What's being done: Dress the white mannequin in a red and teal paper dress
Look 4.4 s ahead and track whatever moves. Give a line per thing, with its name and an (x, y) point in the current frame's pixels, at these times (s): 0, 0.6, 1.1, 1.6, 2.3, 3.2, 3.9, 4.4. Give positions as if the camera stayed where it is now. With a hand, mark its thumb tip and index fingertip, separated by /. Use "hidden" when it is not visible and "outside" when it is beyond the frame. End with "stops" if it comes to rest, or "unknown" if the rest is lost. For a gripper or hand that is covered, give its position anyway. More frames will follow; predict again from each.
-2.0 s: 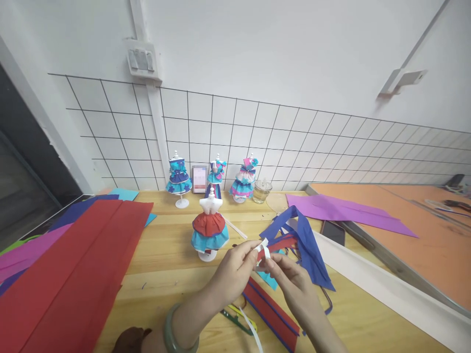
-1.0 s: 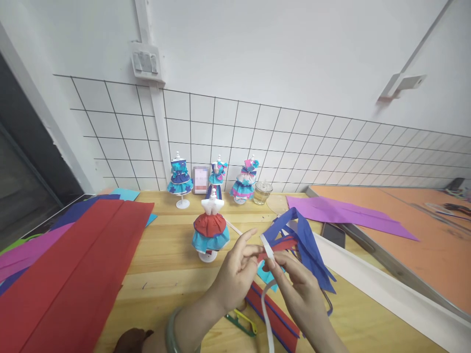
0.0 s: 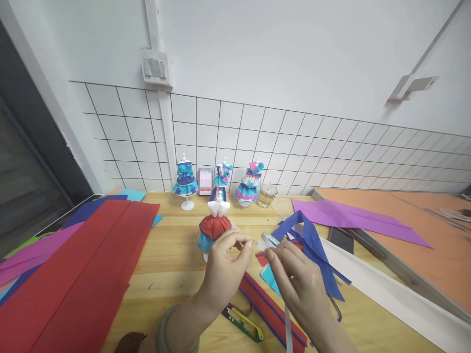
roll of white double-sided tape: (272, 245) (261, 243) (249, 226) (246, 215) (243, 215) (240, 220) (242, 218) (244, 219)
left hand: (251, 241)/(254, 248) (249, 237)/(252, 240) (225, 223)/(228, 223) (218, 213)/(221, 215) (216, 212)/(220, 214) (208, 208)/(216, 214) (217, 210)/(214, 216) (218, 212)/(204, 212)
right hand: (271, 256)/(267, 267) (257, 243)/(261, 258) (245, 224)/(249, 235) (237, 212)/(244, 224) (233, 213)/(240, 224) (233, 220)/(240, 229) (232, 213)/(239, 223) (236, 215)/(242, 224)

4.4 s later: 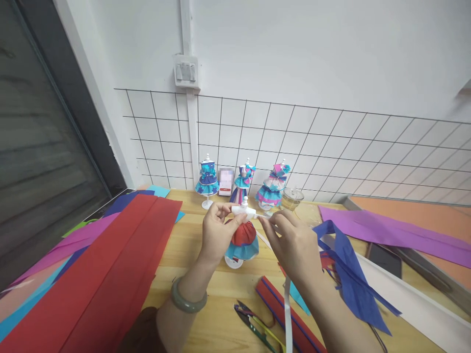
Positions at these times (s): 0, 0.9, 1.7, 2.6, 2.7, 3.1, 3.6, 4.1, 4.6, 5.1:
white mannequin with red and teal skirt: (243, 234) (245, 267) (230, 277) (231, 283) (232, 285) (241, 296) (249, 300) (250, 291) (257, 281) (246, 255)
roll of white double-sided tape: (272, 225) (279, 230) (281, 271) (291, 283) (295, 285) (298, 283) (301, 290) (304, 283) (302, 276) (311, 289)
left hand: (245, 215)/(230, 213) (246, 219)/(234, 208) (247, 222)/(237, 214) (255, 238)/(246, 225) (256, 239)/(247, 226) (262, 244)/(254, 230) (270, 252)/(271, 223) (270, 246)/(272, 238) (272, 261)/(281, 247) (265, 247)/(277, 232)
right hand: (263, 219)/(269, 229) (277, 224)/(281, 237) (280, 244)/(276, 246) (276, 259)/(275, 270) (277, 259)/(273, 268) (280, 257)/(276, 264) (280, 262)/(269, 253) (284, 258)/(281, 272) (285, 247)/(277, 244) (294, 261)/(291, 270)

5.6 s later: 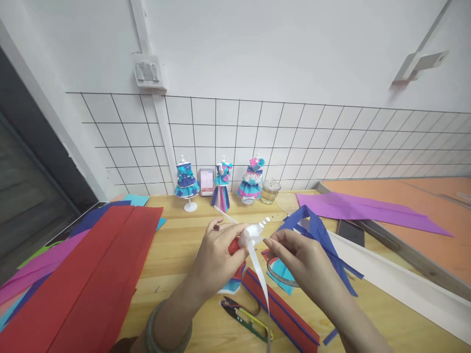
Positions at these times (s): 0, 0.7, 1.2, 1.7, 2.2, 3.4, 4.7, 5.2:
white mannequin with red and teal skirt: (234, 253) (236, 269) (231, 268) (232, 265) (230, 264) (230, 255) (240, 273) (239, 276)
roll of white double-sided tape: (285, 271) (287, 276) (283, 273) (275, 274) (275, 274) (277, 267) (282, 267) (283, 260)
left hand: (245, 246)/(255, 230) (254, 257)/(258, 231) (248, 247)/(243, 210) (242, 234)/(247, 230) (239, 238)/(247, 225) (247, 247)/(250, 233) (249, 246)/(244, 233) (253, 250)/(244, 234)
right hand: (266, 239)/(269, 252) (264, 245)/(259, 253) (261, 242)/(261, 260) (257, 241)/(265, 265) (254, 241)/(256, 261) (263, 244)/(262, 260) (269, 244)/(260, 242) (269, 245)/(266, 244)

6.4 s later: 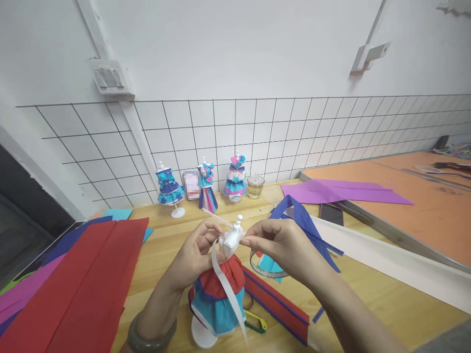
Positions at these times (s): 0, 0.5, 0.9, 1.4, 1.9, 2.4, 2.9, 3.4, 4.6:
white mannequin with red and teal skirt: (220, 283) (223, 292) (213, 282) (216, 256) (218, 251) (206, 253) (202, 259) (203, 258) (201, 246)
roll of white double-sided tape: (269, 262) (272, 264) (265, 265) (263, 259) (263, 265) (253, 271) (254, 270) (242, 267) (221, 242)
left hand: (229, 252)/(220, 236) (232, 261)/(231, 243) (221, 235)/(230, 229) (228, 248)/(235, 261) (223, 242)/(232, 233) (230, 245)/(232, 225) (227, 243)/(226, 221) (220, 237)/(223, 223) (200, 224)/(198, 204)
right hand: (242, 239)/(246, 246) (245, 251)/(247, 254) (241, 246)/(244, 252) (239, 228)/(244, 233) (242, 232)/(239, 231) (235, 240)/(233, 228) (232, 250)/(237, 260) (233, 253)/(243, 272) (215, 261)/(218, 274)

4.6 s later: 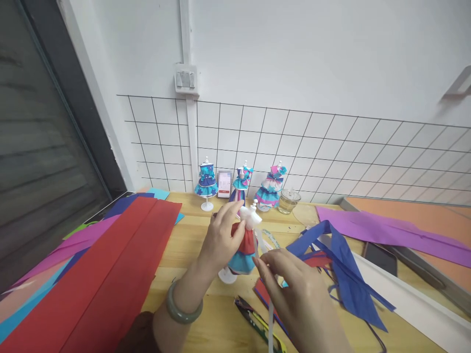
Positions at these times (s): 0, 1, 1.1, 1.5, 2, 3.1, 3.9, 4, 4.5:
roll of white double-sided tape: (268, 246) (267, 246) (270, 249) (272, 257) (262, 254) (218, 214) (220, 206) (223, 207) (226, 208)
yellow and black thread snips: (258, 325) (258, 325) (258, 325) (258, 325) (258, 325) (251, 311) (274, 223) (265, 214) (254, 215)
left hand: (242, 222)/(245, 203) (246, 230)/(248, 204) (246, 230)/(250, 208) (246, 229)/(254, 213) (253, 232)/(248, 208) (243, 220)/(243, 205) (236, 219)/(243, 203) (237, 220)/(244, 205) (239, 223)/(249, 210)
right hand: (261, 261)/(261, 275) (264, 263)/(265, 277) (263, 267)/(264, 282) (255, 274)/(253, 286) (241, 273)/(237, 278) (260, 318)/(253, 316) (274, 233)/(272, 220) (268, 223)/(266, 210) (258, 211)/(257, 211)

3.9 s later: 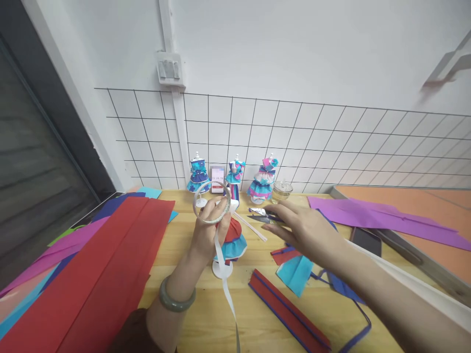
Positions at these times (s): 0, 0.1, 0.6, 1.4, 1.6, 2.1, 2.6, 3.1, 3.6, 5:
yellow and black thread snips: (265, 216) (256, 207) (243, 208) (242, 208) (259, 219) (249, 217) (249, 222) (311, 225) (306, 203) (275, 224)
thin red and blue paper scrap: hidden hidden hidden (272, 221) (249, 241) (252, 261) (246, 242) (278, 255) (281, 216) (266, 232)
right hand: (265, 225)/(264, 212) (259, 216)/(257, 204) (248, 205)/(248, 205) (254, 203)/(251, 204) (265, 227)/(259, 214) (245, 218)/(242, 208) (246, 221)/(244, 225) (293, 228)/(296, 232) (291, 212)/(294, 210) (269, 221)/(270, 217)

